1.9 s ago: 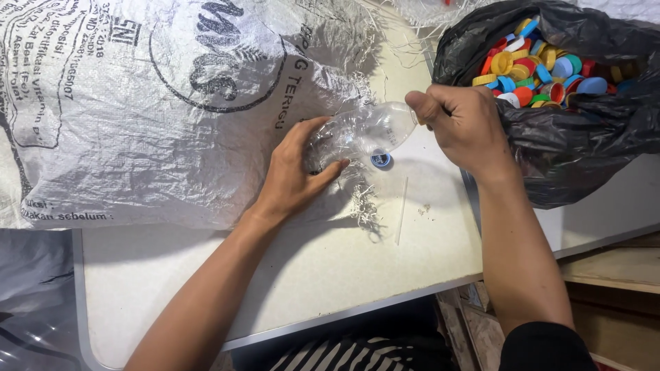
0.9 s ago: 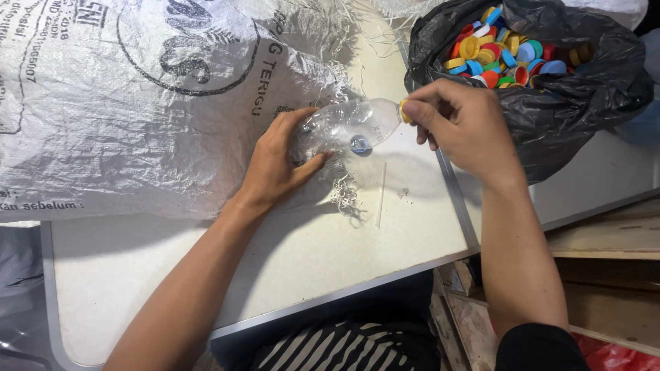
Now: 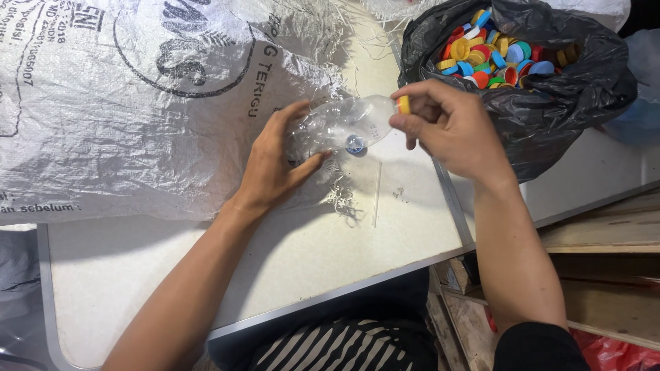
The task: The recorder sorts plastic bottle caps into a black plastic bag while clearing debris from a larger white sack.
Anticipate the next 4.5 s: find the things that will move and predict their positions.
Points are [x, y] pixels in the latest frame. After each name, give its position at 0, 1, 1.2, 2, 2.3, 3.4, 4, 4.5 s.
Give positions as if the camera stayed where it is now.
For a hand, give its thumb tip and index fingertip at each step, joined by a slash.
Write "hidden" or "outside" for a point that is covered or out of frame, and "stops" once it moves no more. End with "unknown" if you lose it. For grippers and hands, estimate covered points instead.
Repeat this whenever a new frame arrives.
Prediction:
clear plastic bottle with yellow cap: [349, 122] [391, 12] outside outside outside outside hidden hidden
white woven flour sack with round logo: [142, 105] [142, 105] [142, 105] [142, 105] [142, 105] [142, 105] [142, 105] [139, 83]
left hand: [328, 157]/[305, 102] [315, 143]/[299, 103] [314, 142]/[298, 101] [322, 132]/[315, 113] [387, 24]/[382, 8] outside [399, 95]/[408, 79] [301, 147]/[287, 110]
right hand: [394, 121]/[395, 98] [398, 47]/[417, 23] [366, 30]/outside outside outside outside outside [331, 63]/[329, 56]

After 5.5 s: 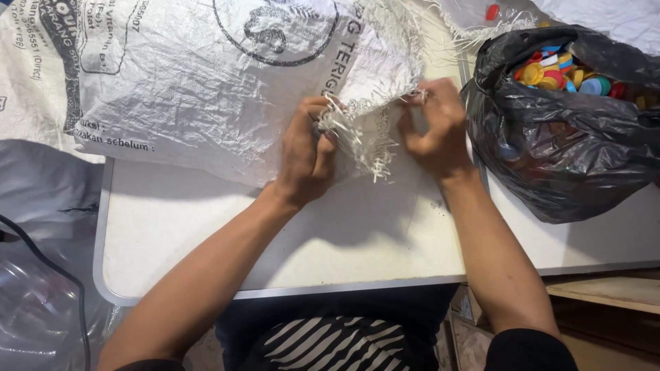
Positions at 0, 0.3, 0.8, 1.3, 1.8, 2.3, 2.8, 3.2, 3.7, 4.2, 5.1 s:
white woven flour sack with round logo: [237, 72] [237, 75] [236, 73] [232, 72] [237, 71] [239, 75] [242, 79] [239, 82] [236, 85] stops
large clear bottle with blue neck ring: hidden hidden hidden hidden hidden hidden [438, 96] [462, 104] [503, 68] [366, 71] [326, 80]
left hand: [331, 129]/[330, 113] [372, 177]/[372, 155] [382, 184]/[382, 163] [380, 190]/[387, 161] [383, 166]/[376, 122] [384, 161]/[378, 104] [356, 128]/[342, 87] [354, 129]/[333, 80] [345, 127]/[330, 84] [346, 116]/[296, 72] [362, 154]/[372, 100]
right hand: [405, 112]/[410, 101] [356, 157]/[347, 143] [365, 137]/[351, 128] [352, 135]/[340, 130] [370, 97]/[353, 89] [416, 120]/[412, 100] [455, 82]/[442, 83] [545, 100]/[535, 110] [642, 135]/[617, 119] [497, 96]/[488, 106] [500, 78]/[504, 59]

